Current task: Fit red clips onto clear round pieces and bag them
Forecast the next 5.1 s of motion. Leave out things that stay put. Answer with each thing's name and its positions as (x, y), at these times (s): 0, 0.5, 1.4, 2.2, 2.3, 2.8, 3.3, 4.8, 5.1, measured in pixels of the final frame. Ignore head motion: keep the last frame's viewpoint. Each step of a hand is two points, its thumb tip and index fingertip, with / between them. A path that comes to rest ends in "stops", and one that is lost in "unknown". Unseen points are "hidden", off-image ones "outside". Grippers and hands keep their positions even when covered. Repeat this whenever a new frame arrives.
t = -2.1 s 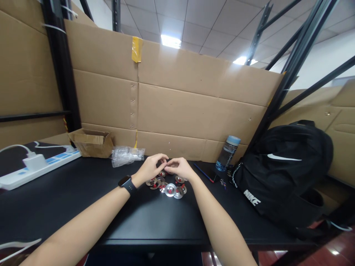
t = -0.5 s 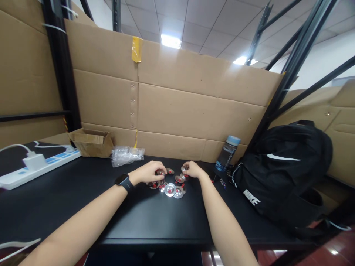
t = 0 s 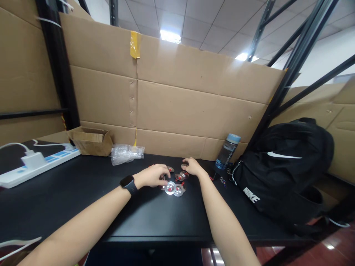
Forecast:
clear round piece: hidden (156, 182) (166, 161) (168, 160) (169, 160) (179, 158) (186, 166) hidden hidden
clear round piece: (152, 184) (152, 184) (152, 184) (152, 184) (152, 184) (152, 184) (152, 184) (144, 189) (152, 177)
left hand: (168, 184)/(170, 181) (164, 181)/(166, 180) (166, 161)/(168, 160) (167, 163)/(166, 161) (166, 163)/(165, 161) (154, 165)/(156, 163) (159, 171)/(162, 171) (149, 189)/(153, 187) (159, 174)/(159, 173)
right hand: (183, 167)/(182, 162) (177, 165)/(176, 160) (165, 160)/(166, 163) (165, 164)/(165, 158) (165, 165)/(166, 158) (172, 162)/(174, 157) (183, 169)/(183, 166) (182, 168)/(180, 162) (175, 162)/(173, 159)

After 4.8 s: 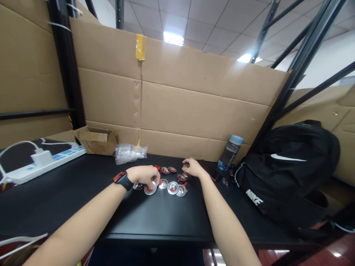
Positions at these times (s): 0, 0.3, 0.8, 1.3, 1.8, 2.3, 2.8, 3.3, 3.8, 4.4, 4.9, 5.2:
clear round piece: (150, 188) (158, 176) (166, 163) (169, 160) (180, 160) (186, 167) (186, 166) hidden hidden hidden hidden hidden
clear round piece: (163, 183) (163, 183) (163, 183) (163, 183) (163, 183) (163, 183) (164, 185) (168, 177) (168, 163) stops
left hand: (152, 188)/(156, 187) (162, 174)/(162, 173) (167, 163)/(167, 162) (167, 164)/(166, 163) (151, 165)/(153, 165) (155, 177)/(156, 176) (164, 189)/(164, 184) (166, 175)/(166, 176) (164, 163)/(165, 163) (166, 162)/(168, 161) (163, 163)/(164, 163) (160, 166)/(161, 166)
right hand: (184, 169)/(183, 163) (177, 162)/(176, 160) (168, 165)/(167, 166) (168, 167)/(169, 156) (176, 166)/(176, 156) (184, 170)/(184, 166) (185, 170)/(184, 166) (182, 167)/(181, 161) (166, 170)/(163, 160) (168, 165)/(167, 156) (163, 169)/(163, 155) (166, 169)/(165, 158)

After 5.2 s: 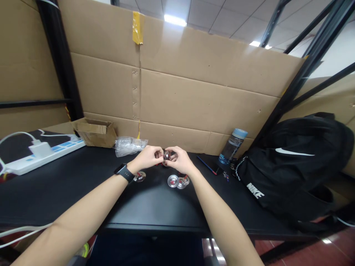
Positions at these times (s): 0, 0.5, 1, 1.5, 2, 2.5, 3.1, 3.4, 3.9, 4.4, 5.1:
clear round piece: (168, 155) (188, 162) (188, 161) (188, 161) hidden hidden hidden hidden hidden hidden hidden
clear round piece: (173, 181) (173, 181) (173, 181) (173, 181) (173, 181) (171, 182) (166, 165) (170, 156) (168, 155) (167, 156) (184, 160)
left hand: (160, 158)/(162, 159) (143, 163)/(143, 163) (146, 163)/(153, 161) (150, 155)/(155, 154) (154, 160)/(156, 162) (154, 158)/(156, 160) (163, 156)/(164, 157) (169, 155)/(169, 154) (170, 157)/(169, 156) (165, 160)/(165, 160) (157, 162)/(160, 163)
right hand: (167, 162)/(166, 151) (188, 162)/(189, 159) (187, 163)/(186, 159) (186, 164)/(185, 160) (172, 174)/(169, 165) (170, 179)/(170, 173) (166, 164)/(171, 165) (170, 153)/(174, 155) (169, 151)/(172, 155) (166, 158)/(172, 156) (179, 162)/(183, 159)

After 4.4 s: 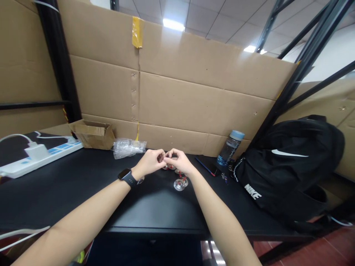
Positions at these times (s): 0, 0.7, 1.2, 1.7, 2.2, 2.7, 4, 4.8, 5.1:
clear round piece: (166, 157) (182, 161) (185, 162) hidden hidden hidden hidden hidden hidden
clear round piece: (171, 165) (171, 165) (171, 165) (171, 165) (171, 166) (172, 167) (166, 161) (185, 163) (186, 163)
left hand: (164, 161)/(163, 161) (156, 164)/(158, 165) (157, 165)/(159, 166) (157, 165)/(159, 167) (157, 166)/(159, 167) (158, 166)/(160, 167) (168, 164)/(167, 165) (159, 163)/(161, 165) (159, 164)/(161, 166)
right hand: (165, 159)/(170, 158) (178, 164)/(181, 161) (182, 164)/(184, 161) (181, 164)/(181, 159) (174, 179)/(171, 174) (172, 170)/(169, 168) (167, 162)/(165, 162) (187, 159)/(183, 160) (189, 159)/(185, 160)

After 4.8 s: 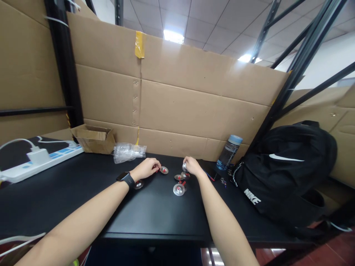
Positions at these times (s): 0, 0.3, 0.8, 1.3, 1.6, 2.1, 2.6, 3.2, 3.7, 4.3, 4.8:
clear round piece: (185, 175) (185, 175) (189, 176) (196, 181) stops
clear round piece: hidden hidden hidden (184, 175) (183, 176) (185, 174) (184, 167) (187, 168) (188, 168) (187, 167) (169, 159)
left hand: (158, 168)/(161, 169) (158, 169)/(160, 170) (159, 169)/(160, 170) (159, 169)/(160, 170) (159, 169)/(160, 170) (159, 170)/(160, 171) (159, 168)/(160, 170) (158, 168)/(160, 170) (158, 168)/(160, 170) (159, 168)/(160, 170) (167, 160)/(169, 159)
right hand: (187, 163)/(182, 164) (188, 164)/(185, 165) (182, 172)/(185, 164) (183, 177)/(185, 175) (186, 178)/(185, 175) (186, 179)/(186, 173) (184, 170)/(182, 165) (186, 167)/(187, 164) (187, 169)/(187, 165) (189, 164)/(189, 165) (170, 158)/(171, 158)

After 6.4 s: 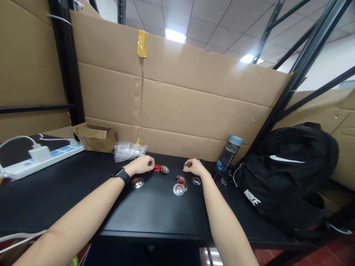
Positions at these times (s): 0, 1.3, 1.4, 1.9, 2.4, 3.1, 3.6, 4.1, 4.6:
clear round piece: (165, 169) (165, 169) (165, 169) (166, 171) (171, 160) (168, 162) (182, 160) (187, 166) (186, 166)
left hand: (152, 167)/(153, 169) (165, 175)/(168, 169) (164, 174)/(167, 169) (165, 171)/(168, 172) (168, 162)/(170, 163) (166, 163)/(167, 164) (157, 170)/(159, 170) (149, 181)/(160, 168) (143, 177)/(147, 170)
right hand: (184, 170)/(184, 166) (183, 186)/(179, 177) (182, 186)/(178, 177) (178, 182)/(174, 176) (169, 166)/(167, 157) (162, 169)/(161, 157) (178, 164)/(179, 157) (184, 168)/(184, 164) (183, 169)/(184, 165)

